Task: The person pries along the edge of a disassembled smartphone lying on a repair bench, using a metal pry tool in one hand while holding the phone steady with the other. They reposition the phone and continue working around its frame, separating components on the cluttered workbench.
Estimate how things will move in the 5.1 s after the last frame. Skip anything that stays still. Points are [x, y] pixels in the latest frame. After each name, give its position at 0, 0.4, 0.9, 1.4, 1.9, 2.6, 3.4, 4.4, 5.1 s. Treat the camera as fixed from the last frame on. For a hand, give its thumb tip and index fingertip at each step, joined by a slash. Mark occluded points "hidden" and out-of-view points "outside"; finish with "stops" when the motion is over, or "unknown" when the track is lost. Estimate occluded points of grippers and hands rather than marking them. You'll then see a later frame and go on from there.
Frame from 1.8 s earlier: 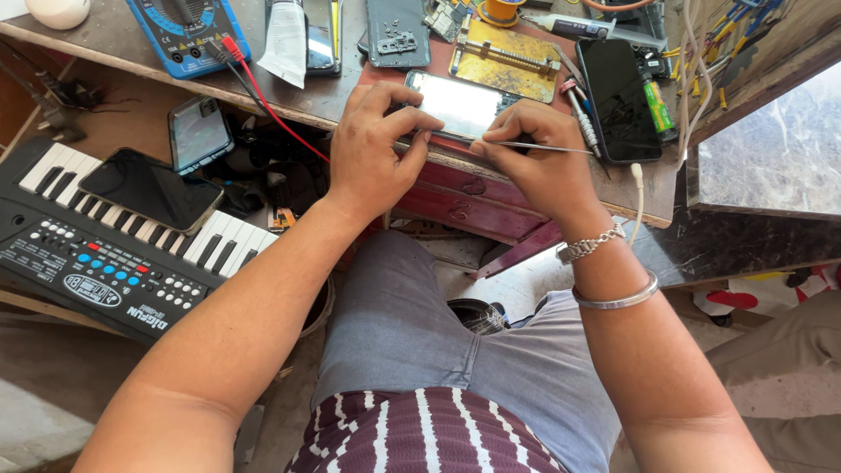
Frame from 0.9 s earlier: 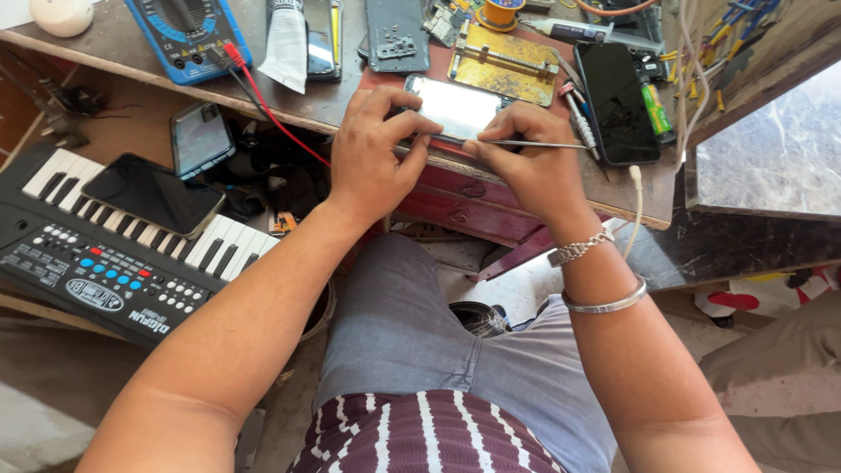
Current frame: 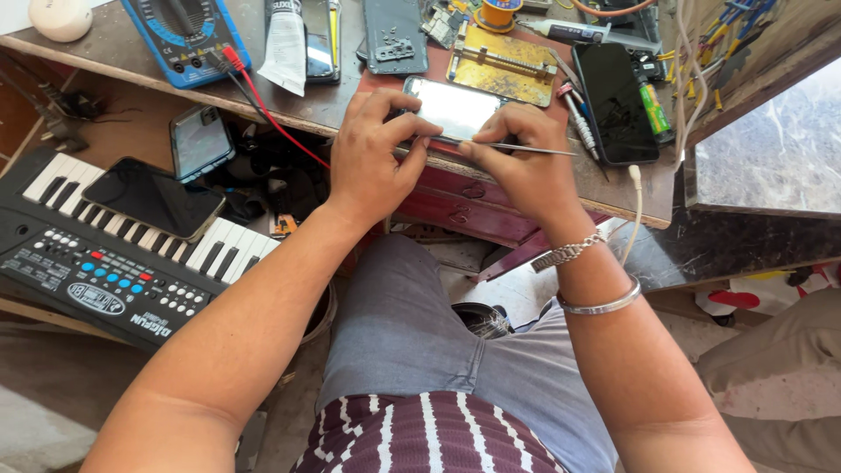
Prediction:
thin metal pry tool: [513, 147] [519, 145] [519, 147] [517, 145] [508, 147] [547, 150] [539, 155] [555, 152] [576, 143]
left hand: [422, 139]/[432, 131] [423, 139]/[431, 132] [423, 139]/[431, 132] [422, 140]/[430, 131] [421, 140]/[431, 131] [426, 144]/[433, 130] [444, 144]/[444, 137] [467, 203]/[451, 196] [461, 182]/[470, 134]
right hand: [467, 150]/[490, 149] [466, 151]/[489, 151] [466, 149]/[487, 148] [463, 149]/[487, 148] [461, 150]/[484, 147] [483, 147]/[502, 142] [477, 148]/[496, 142] [495, 137]/[514, 132] [522, 120]/[537, 113]

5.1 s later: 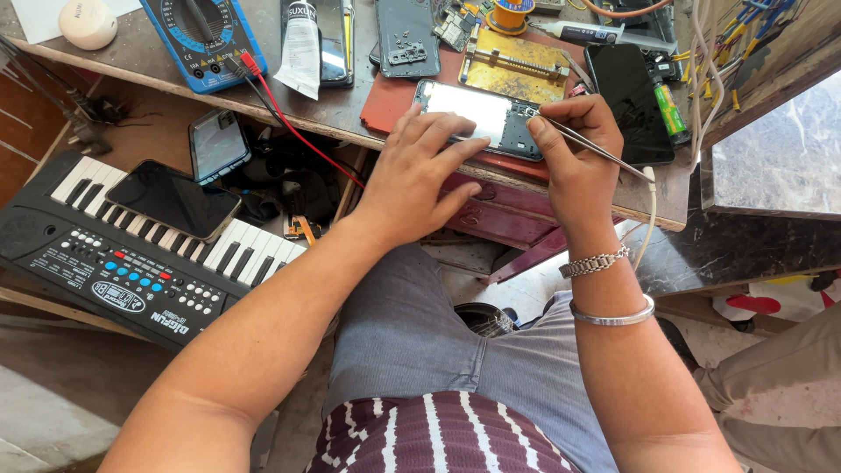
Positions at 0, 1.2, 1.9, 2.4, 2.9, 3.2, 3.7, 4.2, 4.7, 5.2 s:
thin metal pry tool: [589, 145] [570, 149] [567, 147] [568, 148] [572, 138] [567, 132] [565, 127] [569, 125] [575, 128] [592, 134]
left hand: [473, 183]/[482, 136] [474, 186]/[484, 144] [472, 185]/[483, 144] [473, 185]/[483, 143] [479, 174]/[482, 141] [478, 157]/[480, 141] [477, 146]/[473, 146] [474, 145]/[469, 134] [460, 192]/[455, 181] [480, 219]/[480, 203]
right hand: [534, 121]/[549, 114] [510, 156]/[524, 153] [508, 152]/[523, 150] [510, 154]/[523, 153] [511, 140]/[524, 137] [507, 135]/[518, 132] [508, 128]/[519, 126] [510, 125]/[520, 123] [517, 128]/[526, 125] [531, 128]/[548, 118]

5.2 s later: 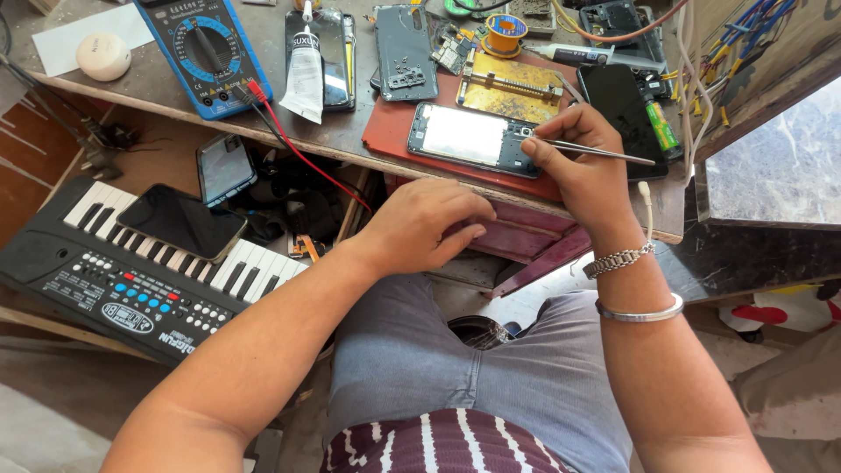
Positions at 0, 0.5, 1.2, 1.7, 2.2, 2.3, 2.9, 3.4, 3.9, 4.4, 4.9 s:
thin metal pry tool: [587, 150] [544, 144] [534, 156] [531, 153] [524, 153] [521, 154] [505, 154] [495, 149] [515, 147] [503, 148] [512, 150]
left hand: [480, 235]/[480, 219] [428, 151]/[422, 131] [437, 160]/[439, 151] [437, 158]/[435, 152] [435, 159]/[435, 152] [435, 159]/[434, 152] [433, 164]/[434, 148] stops
right hand: [528, 145]/[544, 135] [501, 145]/[506, 136] [494, 163]/[508, 160] [486, 162]/[499, 158] [480, 164]/[496, 160] [480, 164]/[494, 158] [473, 165]/[490, 155] [454, 162]/[471, 152] [462, 160]/[484, 152] [460, 160]/[482, 153] [462, 160]/[489, 153]

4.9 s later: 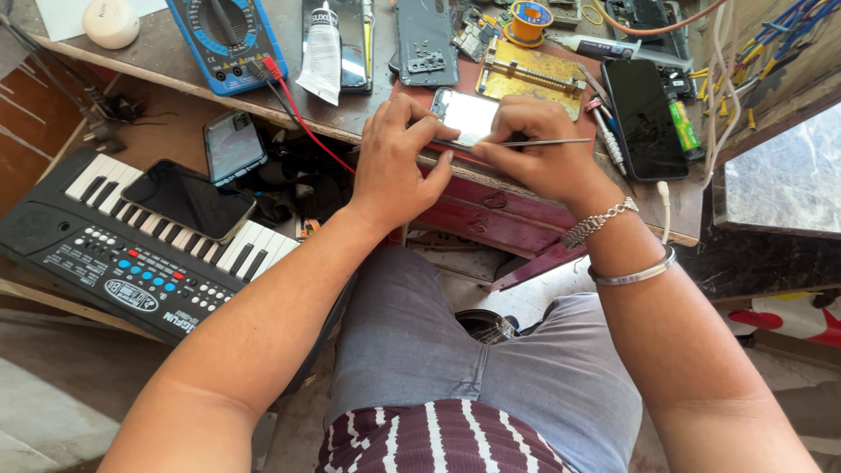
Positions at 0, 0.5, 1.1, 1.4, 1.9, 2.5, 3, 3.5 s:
thin metal pry tool: [528, 143] [530, 142] [538, 138] [530, 141] [528, 138] [557, 123] [541, 129] [545, 129]
left hand: [448, 156]/[449, 136] [447, 155]/[449, 135] [446, 156]/[449, 136] [446, 156]/[449, 136] [447, 156]/[449, 135] [452, 152]/[452, 136] [448, 148]/[452, 143] [432, 138]/[433, 135]
right hand: [477, 151]/[504, 145] [475, 152]/[501, 145] [476, 149]/[505, 143] [475, 151]/[502, 144] [476, 152]/[498, 143] [491, 121]/[508, 122] [481, 128]/[500, 127] [483, 129]/[503, 128]

